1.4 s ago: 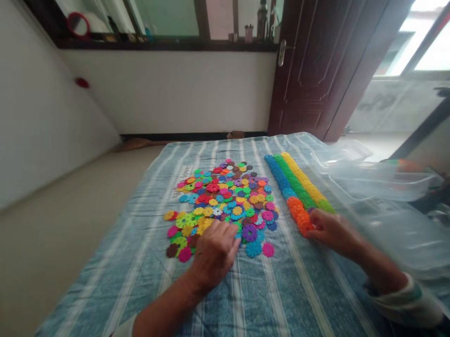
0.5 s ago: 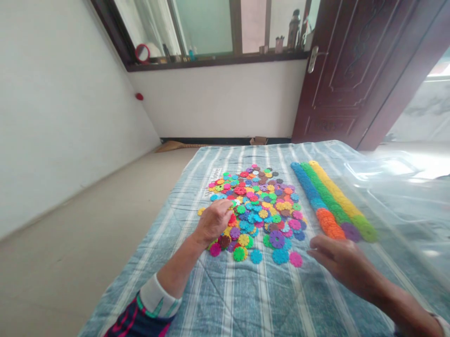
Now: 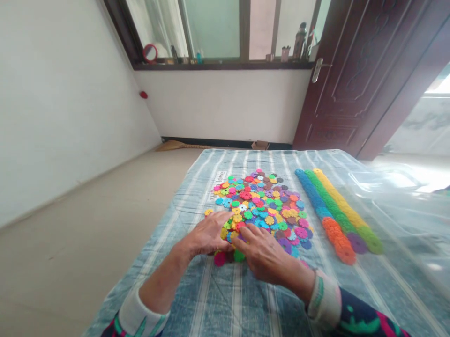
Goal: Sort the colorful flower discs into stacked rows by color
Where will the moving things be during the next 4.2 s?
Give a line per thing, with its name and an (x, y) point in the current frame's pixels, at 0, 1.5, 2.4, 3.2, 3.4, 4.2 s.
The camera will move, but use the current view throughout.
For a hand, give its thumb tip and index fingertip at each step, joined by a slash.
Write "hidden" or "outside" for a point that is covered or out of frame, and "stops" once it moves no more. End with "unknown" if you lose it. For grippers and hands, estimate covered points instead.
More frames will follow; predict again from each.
left hand: (230, 247)/(235, 215) (225, 205)/(227, 197) (220, 203)/(220, 197) (222, 202)/(223, 198) (222, 201)/(224, 197) (224, 206)/(225, 201)
right hand: (248, 253)/(235, 246) (239, 215)/(241, 207) (235, 219)/(238, 212) (235, 212)/(237, 213) (254, 205)/(261, 198) (258, 225)/(263, 220)

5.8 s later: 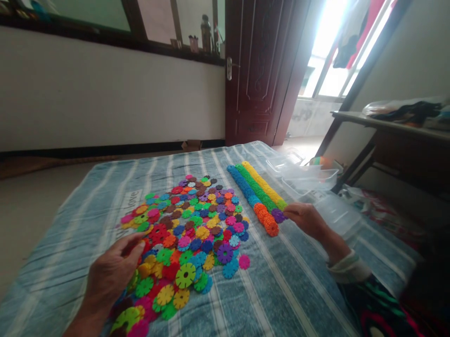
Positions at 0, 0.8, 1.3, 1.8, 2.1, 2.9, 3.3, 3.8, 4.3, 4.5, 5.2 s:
purple flower disc: (224, 254) (224, 254) (225, 256) (225, 257) (223, 255) (283, 220) (282, 222) (279, 218) (280, 219) stops
right hand: (284, 213)/(283, 218) (281, 217)/(278, 220) (202, 276)/(206, 272) (225, 260)/(221, 253) (226, 263)/(223, 255) (289, 215)/(287, 218) (287, 216)/(284, 212) (284, 223)/(283, 223) (286, 224)/(284, 224) (289, 223)/(286, 223) (184, 292)/(192, 276)

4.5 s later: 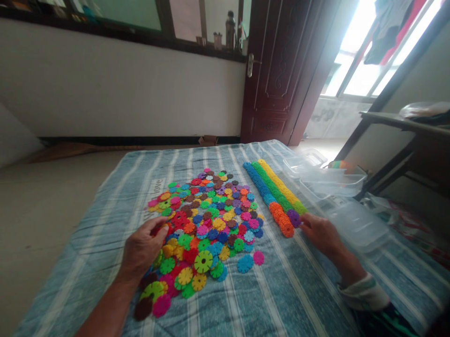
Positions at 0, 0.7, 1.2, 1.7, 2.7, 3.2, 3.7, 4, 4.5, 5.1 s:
lime green flower disc: (203, 261) (203, 264) (230, 246) (305, 212) (307, 217) stops
lime green flower disc: hidden hidden hidden hidden hidden hidden hidden (188, 264) (228, 257) (226, 254)
left hand: (167, 228)/(168, 221) (168, 229)/(170, 222) (167, 226)/(168, 220) (165, 224)/(166, 219) (160, 228)/(163, 224) (154, 224)/(157, 221) (156, 220)/(160, 219) (159, 223)/(160, 220) (156, 229)/(159, 227) (193, 241)/(194, 230)
right hand: (304, 224)/(301, 224) (202, 273)/(209, 260) (235, 246)/(235, 250) (311, 213)/(308, 215) (237, 256)/(233, 259) (151, 265)/(155, 254) (168, 256)/(171, 248) (196, 260)/(198, 265) (236, 255)/(235, 264) (235, 254)/(233, 261)

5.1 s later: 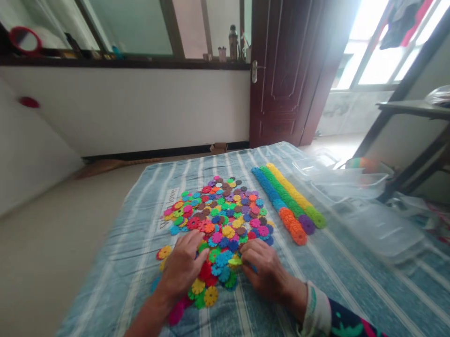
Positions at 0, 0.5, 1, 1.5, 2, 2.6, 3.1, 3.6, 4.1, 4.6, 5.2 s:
lime green flower disc: (236, 261) (233, 258) (232, 258) (232, 259) (234, 259) (238, 261) (241, 261) (239, 263) (249, 242) (318, 218) (319, 221)
lime green flower disc: hidden hidden hidden hidden hidden (170, 303) (169, 305) (170, 309) (183, 270) (209, 244) (223, 249)
left hand: (205, 248)/(206, 237) (221, 252)/(223, 238) (221, 252)/(222, 242) (220, 252)/(225, 243) (191, 260)/(199, 248) (163, 300)/(166, 291) (170, 303)/(174, 292) (175, 308)/(177, 301) (188, 270)/(185, 265) (213, 247)/(211, 241) (227, 252)/(226, 245)
right hand: (245, 262)/(243, 269) (244, 258)/(244, 266) (243, 259)/(243, 266) (242, 260)/(242, 267) (242, 260)/(242, 267) (245, 263)/(246, 267) (246, 263)/(247, 267) (247, 264)/(247, 268) (253, 245)/(253, 249) (325, 218)/(321, 222) (329, 221)/(324, 215)

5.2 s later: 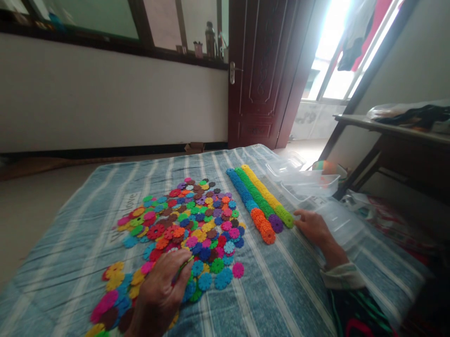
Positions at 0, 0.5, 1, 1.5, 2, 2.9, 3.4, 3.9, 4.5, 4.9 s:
lime green flower disc: (186, 263) (188, 264) (212, 270) (230, 269) (288, 223) (288, 224) (286, 226) (283, 228) (283, 228) hidden
left hand: (191, 266)/(191, 258) (192, 268)/(194, 260) (213, 275)/(218, 269) (224, 279)/(227, 271) (225, 292)/(230, 283) (225, 306)/(229, 301) (213, 285)/(219, 286) (200, 274)/(205, 273) (200, 271)/(206, 270) (200, 267)/(207, 266)
right hand: (296, 221)/(292, 216) (290, 223)/(288, 216) (256, 246)/(253, 243) (239, 263)/(238, 272) (295, 224)/(293, 229) (291, 225)/(291, 218) (254, 228)/(254, 231) (198, 213)/(203, 210) (203, 205)/(202, 207) (236, 199)/(236, 206)

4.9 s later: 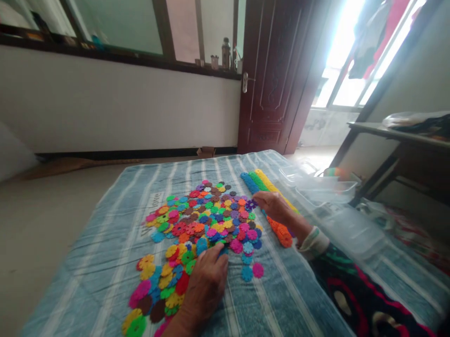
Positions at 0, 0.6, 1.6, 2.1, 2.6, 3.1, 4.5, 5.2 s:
purple flower disc: (251, 204) (296, 228) (293, 227) hidden hidden hidden hidden hidden
purple flower disc: hidden hidden hidden hidden hidden (198, 189) (293, 229) (293, 229)
left hand: (223, 262)/(228, 262) (225, 261)/(228, 258) (224, 261)/(228, 261) (223, 267)/(228, 267) (223, 273)/(229, 269) (226, 278)/(231, 270) (225, 262)/(229, 261) (227, 270)/(231, 270)
right hand: (256, 200)/(255, 207) (299, 221)/(302, 231) (296, 232)/(294, 228) (280, 221)/(278, 224) (209, 195)/(205, 195) (197, 198)/(197, 192) (299, 229)/(294, 233) (296, 237)/(293, 238)

